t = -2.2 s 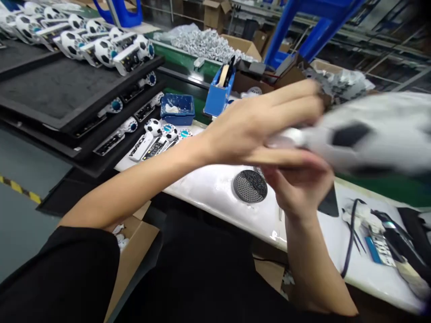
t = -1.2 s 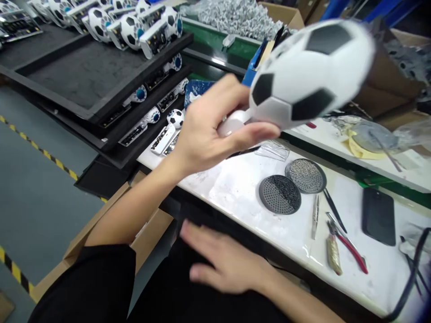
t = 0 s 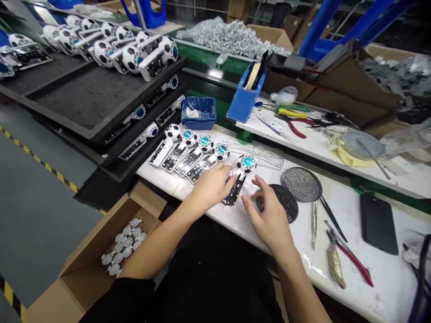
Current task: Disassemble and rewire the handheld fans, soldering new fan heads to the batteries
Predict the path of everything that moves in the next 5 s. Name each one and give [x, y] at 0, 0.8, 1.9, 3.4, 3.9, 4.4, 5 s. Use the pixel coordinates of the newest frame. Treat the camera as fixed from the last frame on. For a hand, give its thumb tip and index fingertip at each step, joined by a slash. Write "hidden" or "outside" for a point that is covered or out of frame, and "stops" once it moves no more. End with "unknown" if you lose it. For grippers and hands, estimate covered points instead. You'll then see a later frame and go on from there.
soccer-ball handheld fan: [207, 161] [207, 161] [233, 210] [229, 233] [281, 216] [282, 200] [210, 142]
left hand: [236, 176]/[236, 174] [208, 227]/[217, 211] [228, 229]/[228, 205] [211, 232]/[235, 215] unknown
right hand: [245, 196]/[254, 177] [229, 170]/[232, 154] [236, 228]/[242, 209] [240, 247]/[236, 249] unknown

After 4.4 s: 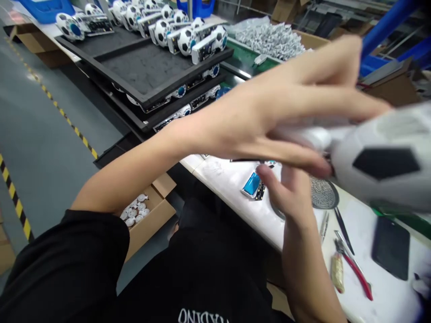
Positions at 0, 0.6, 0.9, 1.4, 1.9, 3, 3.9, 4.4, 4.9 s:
soccer-ball handheld fan: [343, 148] [257, 120] [242, 161] [241, 162] hidden [239, 162] stops
soccer-ball handheld fan: [224, 139] [224, 139] [224, 139] [221, 137] [260, 152] [251, 252] [259, 226] [299, 133] [307, 114]
left hand: [390, 106]/[345, 113] [258, 115]/[261, 121] [249, 169]/[244, 147] [237, 157]/[238, 147] [256, 159]/[250, 144] [243, 269]/[250, 244] [248, 215]/[266, 211] [291, 151]/[287, 133] [294, 72]/[344, 61]

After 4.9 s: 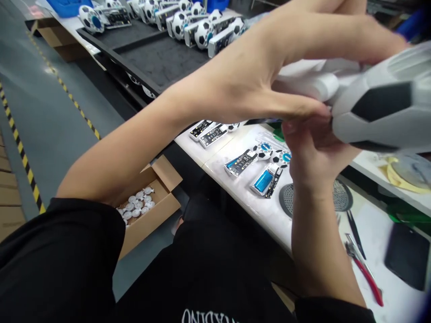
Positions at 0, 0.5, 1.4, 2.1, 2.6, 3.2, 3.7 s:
soccer-ball handheld fan: [343, 97] [236, 137] [216, 217] [208, 221] [214, 144] [240, 146] [229, 156]
soccer-ball handheld fan: [219, 133] [219, 133] [219, 133] [219, 133] [219, 133] [226, 128] [205, 109]
left hand: [336, 52]/[380, 49] [243, 124]/[233, 137] [219, 204]/[221, 200] [182, 204]/[189, 212] [228, 154]/[215, 139] [235, 136]/[233, 126] [214, 119]/[204, 108]

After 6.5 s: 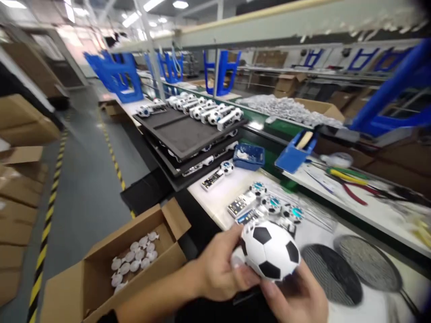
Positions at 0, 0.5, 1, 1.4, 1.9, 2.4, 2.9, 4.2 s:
soccer-ball handheld fan: [253, 251] [245, 204] [257, 182] [235, 174] [235, 185] stops
soccer-ball handheld fan: [218, 175] hidden hidden hidden [218, 167] [270, 277] outside outside
left hand: [267, 282]/[265, 236] [224, 148]/[230, 161] [252, 193]/[254, 176] [236, 168]/[233, 173] [227, 170]/[224, 164] [263, 270]/[266, 265] outside outside

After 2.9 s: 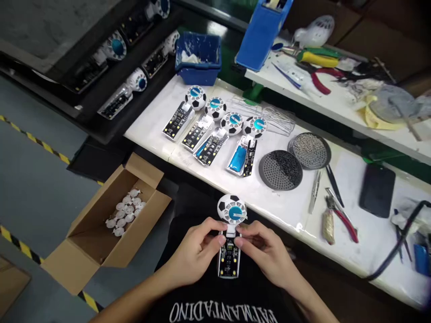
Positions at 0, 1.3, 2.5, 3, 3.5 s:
soccer-ball handheld fan: [231, 234] [240, 231] hidden outside [83, 30]
left hand: [224, 237]/[228, 232] [227, 272]/[241, 231] unknown
right hand: [237, 240]/[239, 240] [250, 233]/[253, 243] unknown

